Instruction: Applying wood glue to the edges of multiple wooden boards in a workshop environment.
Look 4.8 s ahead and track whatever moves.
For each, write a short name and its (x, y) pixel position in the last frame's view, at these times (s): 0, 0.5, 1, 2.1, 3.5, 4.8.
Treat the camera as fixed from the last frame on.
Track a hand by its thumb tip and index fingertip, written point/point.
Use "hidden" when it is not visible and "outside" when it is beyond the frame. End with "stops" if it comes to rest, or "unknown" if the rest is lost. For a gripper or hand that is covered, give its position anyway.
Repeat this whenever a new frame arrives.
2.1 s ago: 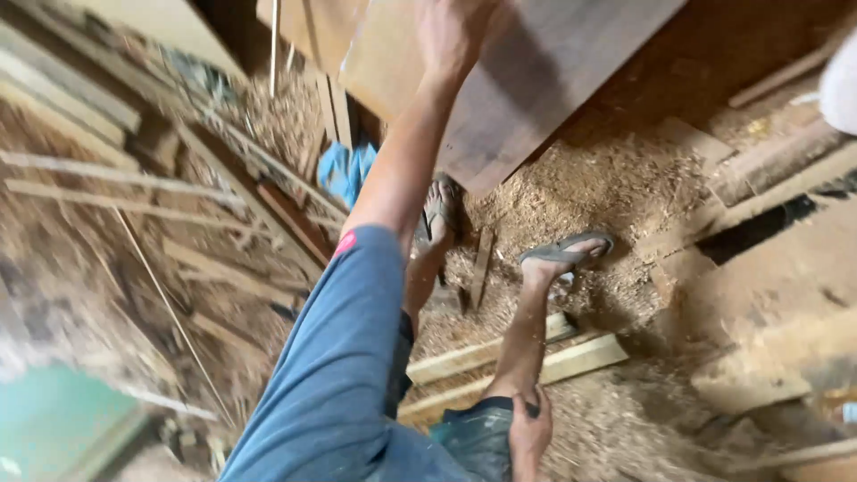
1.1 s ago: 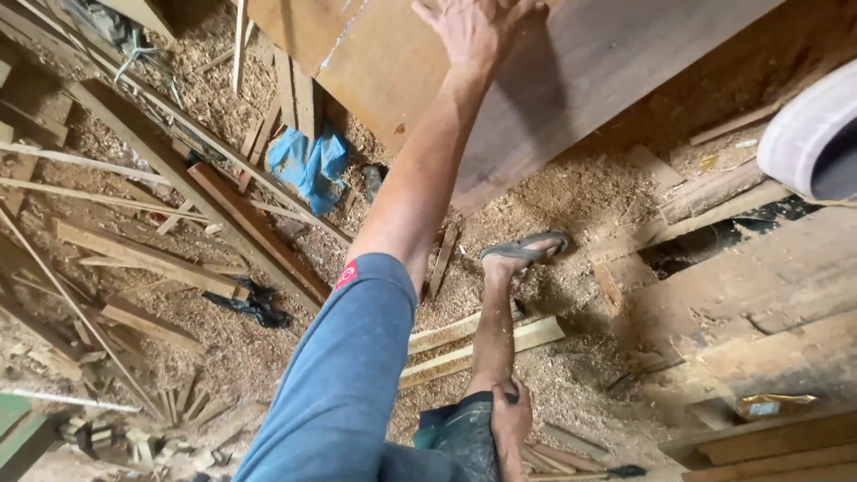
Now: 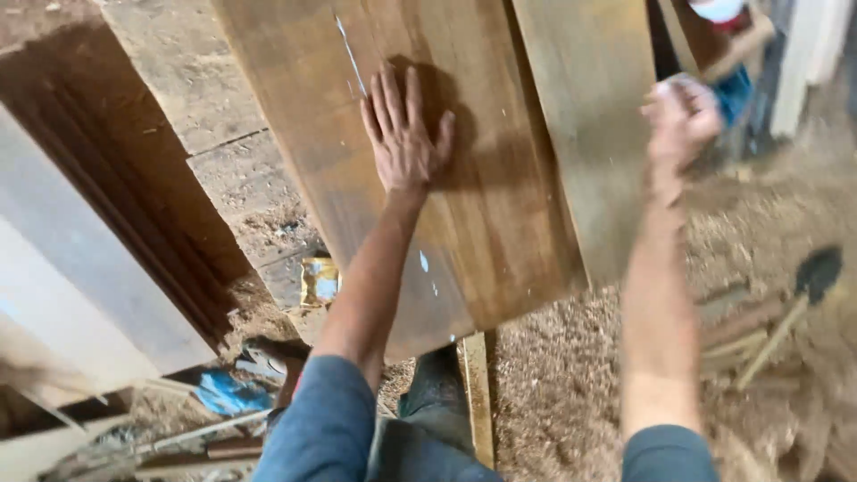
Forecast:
white glue bottle with red cap: (719, 9) (487, 149) (256, 289) (123, 297) (47, 220) (74, 258)
left hand: (450, 117)/(412, 74) (474, 80)/(433, 35) (232, 324)/(253, 300) (71, 313)/(121, 303) (12, 232)/(46, 226) (161, 287)/(128, 303)

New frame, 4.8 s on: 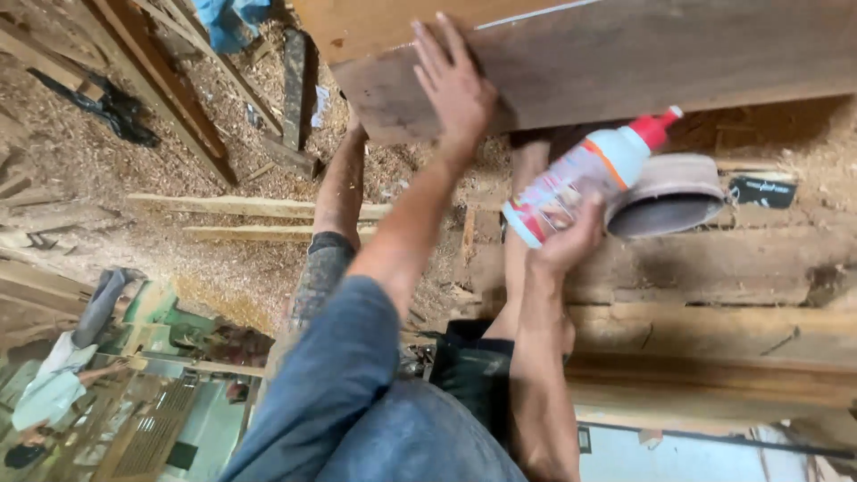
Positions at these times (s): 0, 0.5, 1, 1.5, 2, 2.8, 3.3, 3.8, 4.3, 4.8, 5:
white glue bottle with red cap: (583, 183) (688, 190) (651, 164) (513, 120) (578, 106) (380, 445) outside (338, 474) (401, 469) (489, 479) (497, 479)
brown board with white glue spots: (723, 399) (723, 399) (723, 399) (723, 399) (723, 399) (723, 399) (723, 399) (723, 399) (723, 399) (566, 345) (578, 357)
left hand: (471, 84)/(444, 18) (626, 76)/outside (510, 89)/(534, 18) (532, 100)/(502, 88) (587, 83)/(559, 72) (234, 253)/(228, 230) (394, 322)/(396, 299) (411, 365)/(414, 348) (456, 347)/(437, 321) (473, 353)/(456, 334) (475, 359)/(458, 340)
right hand: (592, 191)/(580, 180) (709, 214)/(697, 183) (666, 180)/(653, 163) (515, 120)/(514, 129) (575, 104)/(572, 117) outside/(399, 400) outside (349, 478)/(344, 467) (411, 473)/(413, 459) outside/(493, 471) (496, 481)/(498, 473)

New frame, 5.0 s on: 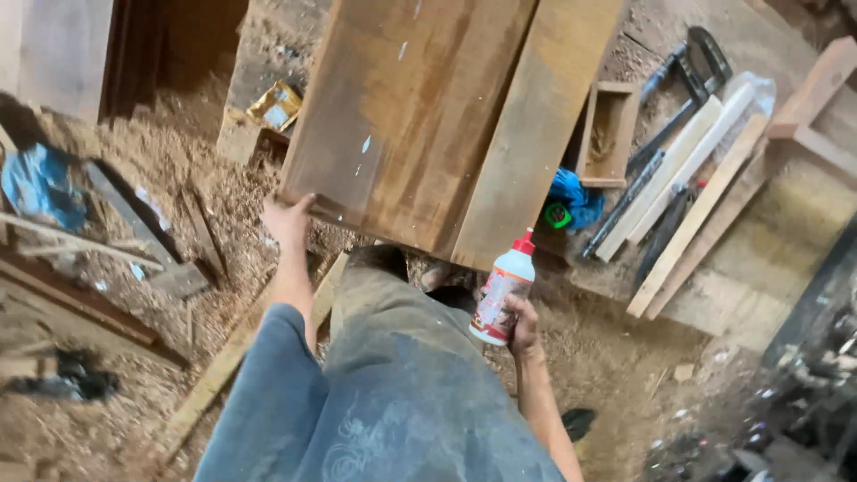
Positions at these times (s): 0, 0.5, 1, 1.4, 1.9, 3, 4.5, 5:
white glue bottle with red cap: (503, 292) (462, 251) (472, 257) (492, 255) (492, 261) (624, 254) (842, 283) (852, 245)
brown board with white glue spots: (375, 80) (374, 88) (417, 94) (407, 107) (392, 108) (548, 221) (812, 234) (830, 201)
brown streaked wooden board: (458, 107) (458, 107) (497, 90) (487, 103) (487, 103) (487, 103) hidden hidden
pale yellow-grey wooden board: (542, 114) (542, 114) (565, 83) (608, 231) stops
left hand: (318, 192)/(280, 190) (326, 209)/(291, 196) (367, 221)/(343, 224) (346, 223)/(330, 225) (357, 216)/(334, 213) (363, 403)/(344, 395) (779, 180)/(768, 172) (691, 268)/(699, 248)
right hand: (499, 290)/(496, 284) (460, 250)/(452, 244) (471, 254)/(463, 250) (490, 253)/(482, 244) (496, 257)/(477, 246) (642, 268)/(615, 235) outside/(839, 274) outside/(847, 239)

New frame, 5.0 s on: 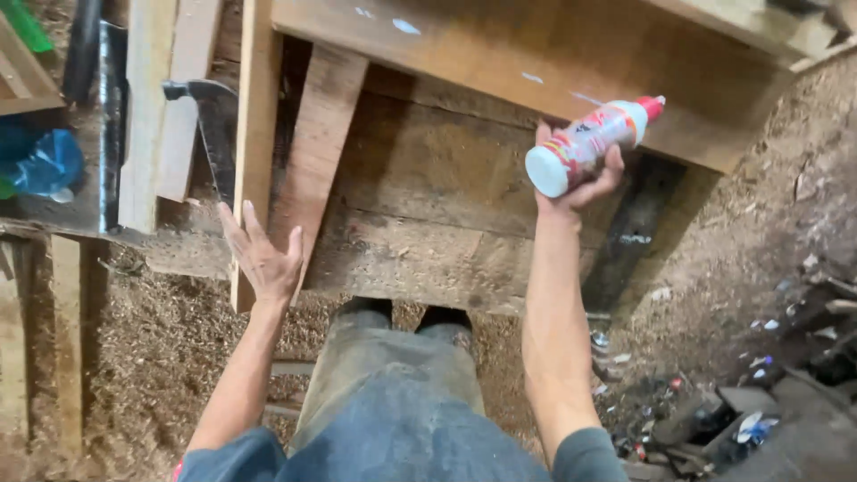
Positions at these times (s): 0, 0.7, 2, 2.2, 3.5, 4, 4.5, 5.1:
white glue bottle with red cap: (589, 145) (474, 270) (297, 141) (293, 121) (310, 124) (461, 171) (612, 210) (687, 229)
brown board with white glue spots: (542, 54) (630, 126) stops
left hand: (297, 228)/(243, 200) (272, 104)/(229, 62) (293, 141)/(308, 143) (288, 119)/(300, 123) (305, 103)/(312, 125) (468, 153)/(464, 167) (633, 197)/(620, 205) (715, 213)/(696, 229)
right hand: (611, 151)/(592, 130) (482, 280)/(462, 259) (288, 121)/(282, 130) (282, 97)/(279, 104) (314, 96)/(303, 106) (467, 141)/(447, 145) (622, 185)/(598, 181) (702, 207)/(672, 205)

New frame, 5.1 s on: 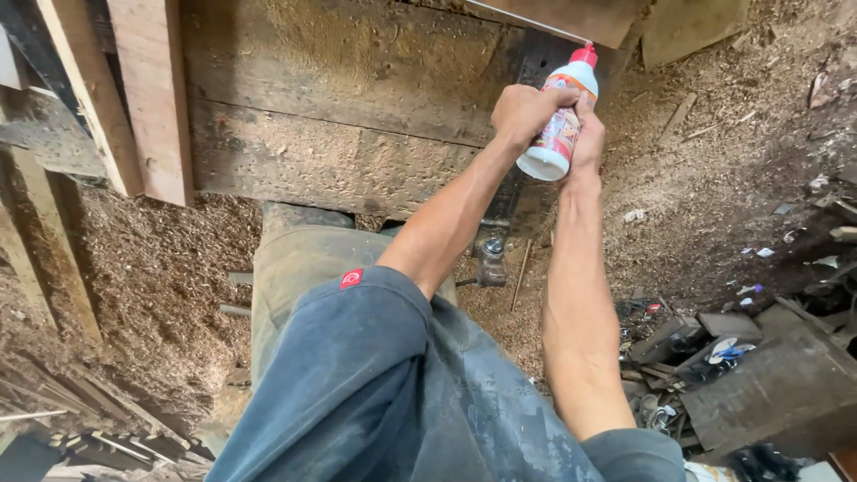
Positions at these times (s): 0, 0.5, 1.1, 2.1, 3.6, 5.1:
white glue bottle with red cap: (561, 118) (582, 124) (518, 106) outside (389, 209) (292, 261)
brown board with white glue spots: (576, 13) (576, 13) (576, 13) (576, 13) outside (370, 84)
left hand: (576, 93)/(563, 115) (601, 98)/(582, 124) (528, 83)/(517, 108) outside outside (240, 69)/(240, 58)
right hand: (586, 91)/(559, 90) (607, 102)/(579, 101) (542, 78)/(510, 82) outside (367, 201)/(411, 186) (301, 290)/(285, 230)

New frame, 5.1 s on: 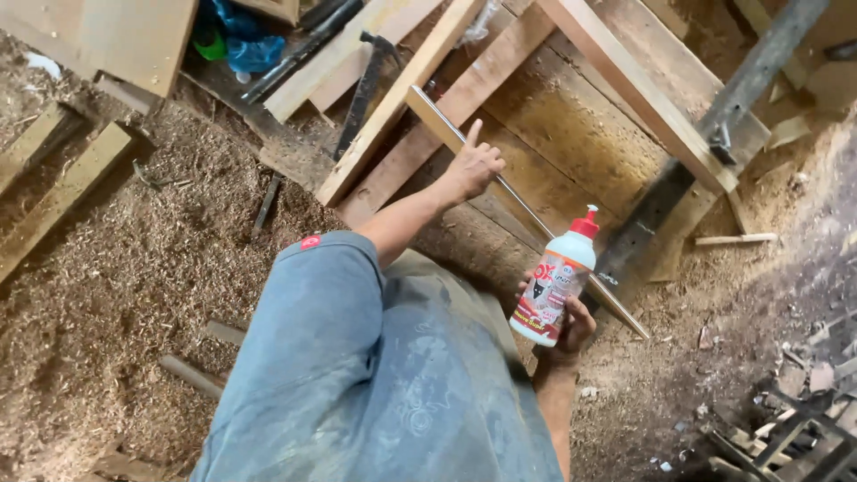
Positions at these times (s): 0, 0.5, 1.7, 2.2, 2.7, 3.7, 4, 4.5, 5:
white glue bottle with red cap: (556, 284) (559, 286) (552, 74) (477, 28) (481, 33) (503, 57) (511, 68) (530, 96) (553, 130)
brown board with white glue spots: (522, 214) (523, 213) (489, 184) stops
left hand: (487, 172)/(495, 167) (489, 177)/(522, 145) (397, 46)/(404, 25) (481, 67)/(471, 5) (489, 70)/(479, 18) (521, 93)/(503, 20) (518, 102)/(505, 37) (528, 129)/(528, 74) (548, 161)/(555, 110)
right hand: (573, 300)/(546, 265) (577, 300)/(550, 265) (518, 81)/(585, 42) (460, 57)/(466, 48) (458, 65)/(459, 58) (481, 84)/(486, 72) (487, 89)/(490, 87) (542, 113)/(533, 95) (526, 149)/(548, 127)

